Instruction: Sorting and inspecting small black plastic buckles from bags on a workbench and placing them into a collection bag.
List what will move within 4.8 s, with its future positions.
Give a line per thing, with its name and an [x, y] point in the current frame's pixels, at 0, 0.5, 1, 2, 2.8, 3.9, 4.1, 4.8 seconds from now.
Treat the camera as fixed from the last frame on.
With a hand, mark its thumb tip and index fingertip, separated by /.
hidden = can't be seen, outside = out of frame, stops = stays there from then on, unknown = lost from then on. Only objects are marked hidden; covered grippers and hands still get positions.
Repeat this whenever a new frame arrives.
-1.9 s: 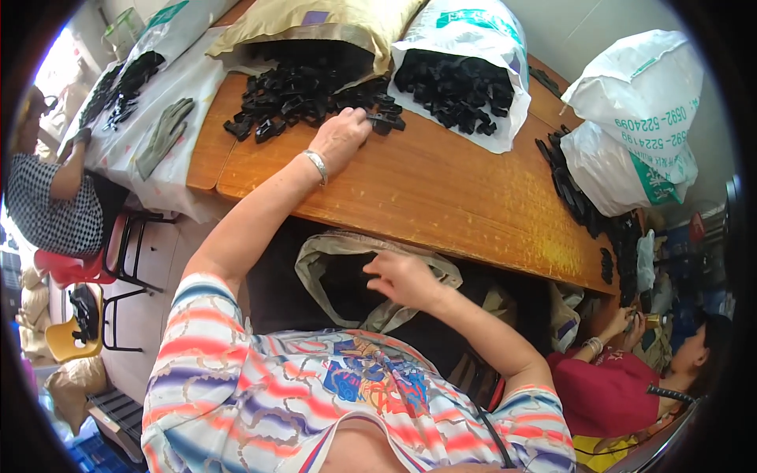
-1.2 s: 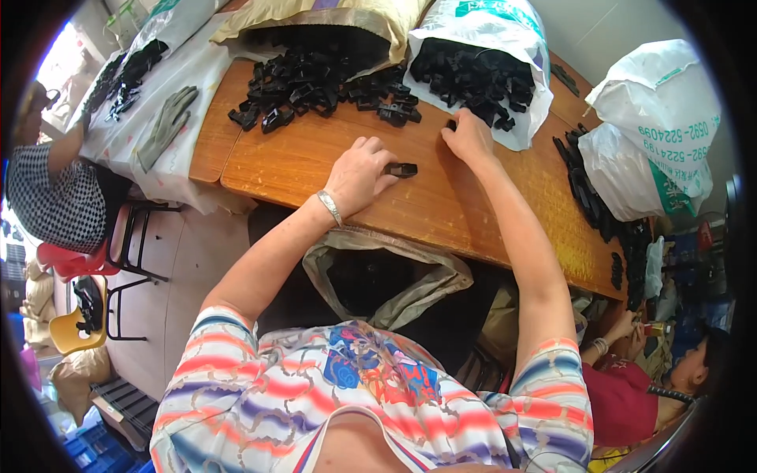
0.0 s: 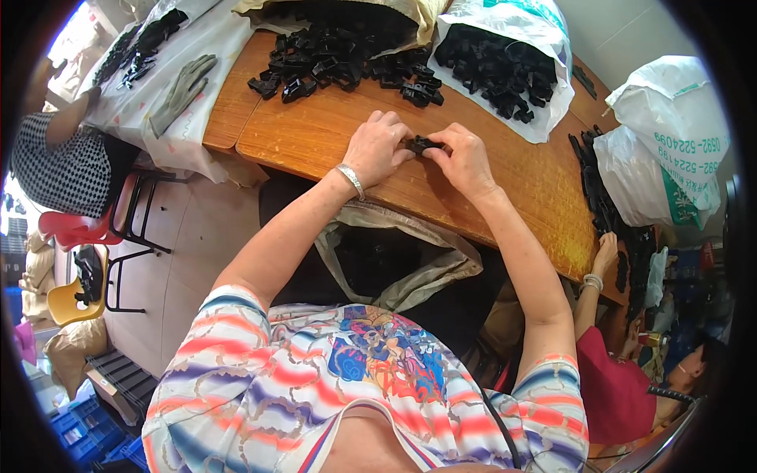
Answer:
black plastic buckle insert: hidden hidden hidden [468, 131] [451, 152] [421, 154] hidden hidden
left hand: [407, 152]/[406, 139] [406, 147]/[404, 134] [412, 92]/[415, 84] [411, 151]/[414, 135] [411, 159]/[415, 143] [409, 156]/[408, 142] [406, 154]/[408, 142] [413, 137]/[413, 123]
right hand: [427, 152]/[429, 140] [427, 152]/[423, 143] [389, 269]/[388, 252] [471, 138]/[471, 123] [463, 150]/[456, 140] [424, 163]/[423, 146] [423, 161]/[421, 142] [465, 144]/[454, 134]

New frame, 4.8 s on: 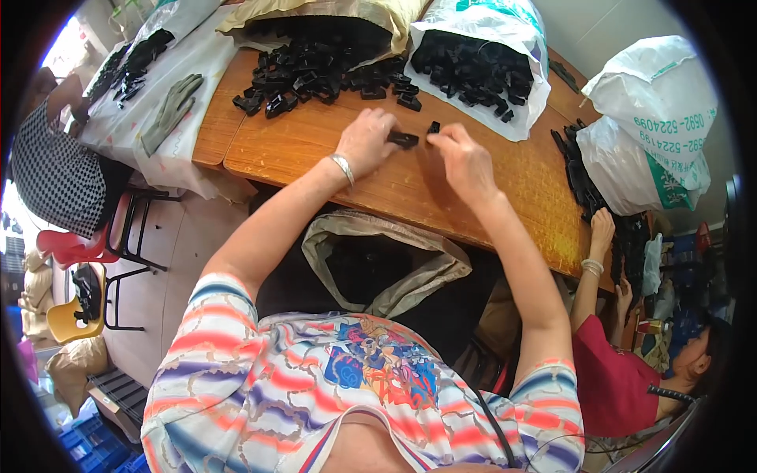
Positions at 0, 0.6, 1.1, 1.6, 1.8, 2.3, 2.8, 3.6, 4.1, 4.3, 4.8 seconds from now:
black plastic buckle insert: [433, 130] [419, 146] hidden hidden hidden hidden hidden hidden hidden hidden hidden
black plastic buckle housing: [409, 103] [409, 103] [409, 103] [415, 104] [416, 112] [422, 127] [414, 145] [406, 141] hidden hidden hidden
black plastic buckle insert: hidden hidden hidden hidden hidden [454, 92] [449, 134] hidden hidden hidden hidden
black plastic buckle housing: hidden hidden hidden hidden hidden hidden hidden hidden [380, 92] [382, 98] [415, 134]
left hand: [394, 145]/[393, 131] [396, 152]/[394, 140] [395, 150]/[395, 138] [407, 108]/[411, 97] [408, 115]/[410, 102] [411, 134]/[413, 126] [406, 147]/[411, 128] [403, 146]/[404, 133] [373, 100]/[370, 87] [377, 103]/[373, 93] [397, 142]/[399, 140]
right hand: [445, 147]/[433, 139] [419, 153]/[417, 142] [415, 147]/[414, 140] [387, 250]/[386, 233] [441, 144]/[439, 140] [449, 94]/[459, 92] [448, 136]/[453, 126] [418, 154]/[419, 148] [374, 274]/[373, 254] [397, 207]/[397, 200] [435, 88]/[448, 84]

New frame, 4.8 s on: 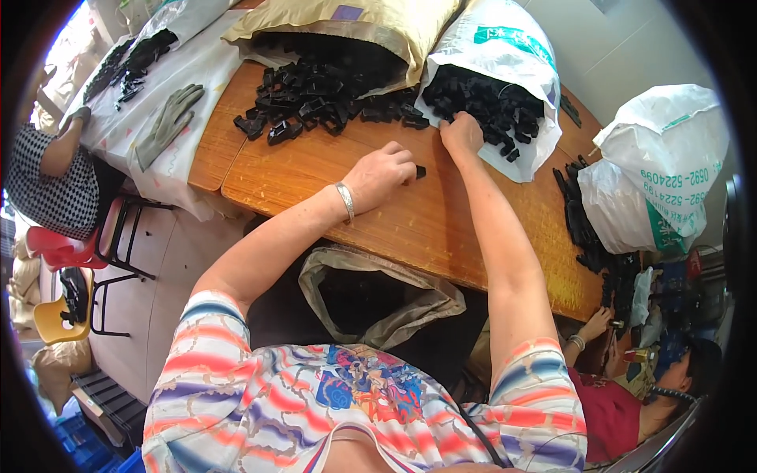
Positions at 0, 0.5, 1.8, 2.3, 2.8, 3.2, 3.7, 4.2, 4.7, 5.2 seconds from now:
black plastic buckle housing: [419, 171] [409, 178] [406, 182] [409, 184] [406, 233] hidden hidden hidden hidden hidden
black plastic buckle insert: [450, 117] [440, 174] hidden hidden hidden hidden hidden hidden hidden hidden
black plastic buckle housing: hidden hidden hidden hidden hidden hidden [395, 162] [390, 177] [390, 177] [381, 173]
black plastic buckle insert: hidden hidden hidden hidden hidden hidden hidden [437, 172] [407, 177] hidden
left hand: [400, 178]/[402, 176] [395, 180]/[403, 159] [396, 184]/[397, 170] [404, 184]/[396, 178] [389, 153]/[383, 143] [368, 124]/[368, 116] [387, 170]/[384, 159] [378, 181]/[381, 162] stops
right hand: [440, 121]/[452, 117] [448, 164]/[438, 167] [416, 190]/[414, 175] [413, 194]/[413, 176] [409, 243]/[413, 227] [407, 235]/[408, 224] [431, 125]/[430, 118] [444, 172]/[445, 163] [410, 184]/[412, 173] [398, 186]/[400, 178]

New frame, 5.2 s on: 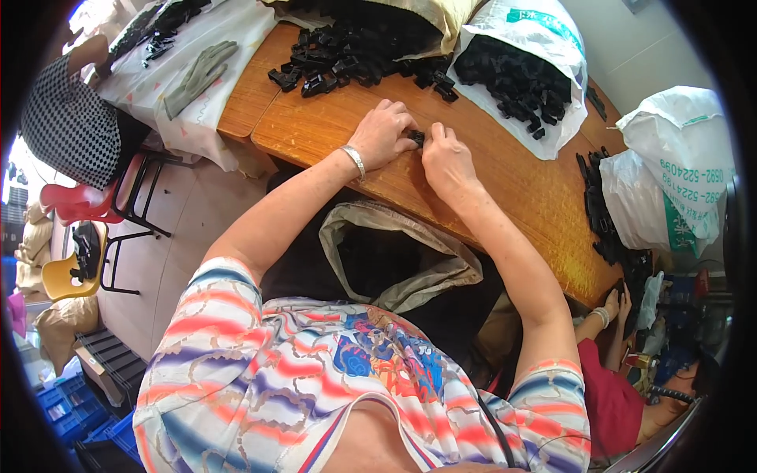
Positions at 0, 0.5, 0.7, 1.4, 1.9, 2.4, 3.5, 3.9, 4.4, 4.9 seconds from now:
black plastic buckle housing: [415, 137] [399, 259] hidden hidden hidden hidden hidden hidden hidden hidden
black plastic buckle housing: hidden [322, 85] [364, 94] [423, 108] [420, 115] [428, 122] [425, 124] [432, 129] [428, 144] [428, 145]
black plastic buckle insert: hidden hidden hidden hidden hidden [463, 132] [440, 136] [463, 132] stops
left hand: [413, 143]/[413, 131] [315, 103]/[311, 79] [355, 100]/[355, 82] [426, 116]/[420, 101] [419, 119]/[424, 106] [421, 126]/[433, 105] [432, 129]/[433, 118] [436, 137]/[441, 128] [421, 151]/[434, 123] [415, 150]/[423, 128]
right hand: [431, 151]/[433, 144] [404, 269]/[407, 253] [395, 274]/[397, 259] [513, 132]/[509, 123] [504, 120]/[509, 110] [456, 136]/[454, 119] [442, 133]/[441, 135] [470, 146]/[467, 137] [466, 156]/[469, 160] [471, 152]/[482, 164]

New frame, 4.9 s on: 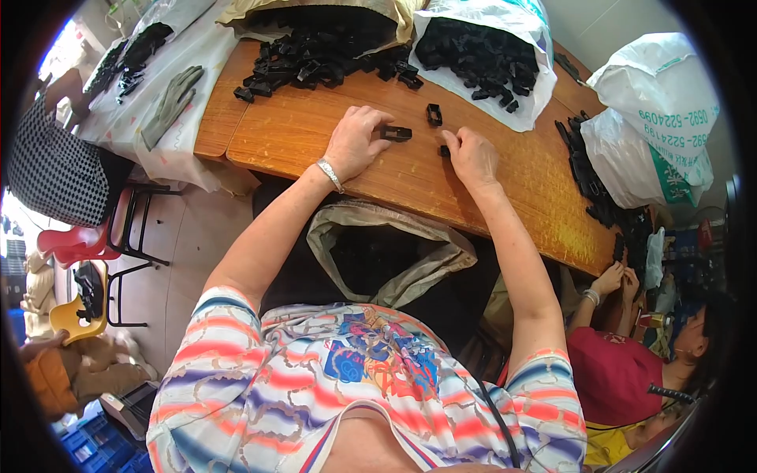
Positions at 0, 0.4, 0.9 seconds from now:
black plastic buckle insert: [445, 150] [450, 148] [409, 136]
right hand: [443, 133]/[456, 143] [453, 155]/[456, 145] [411, 140]/[410, 132]

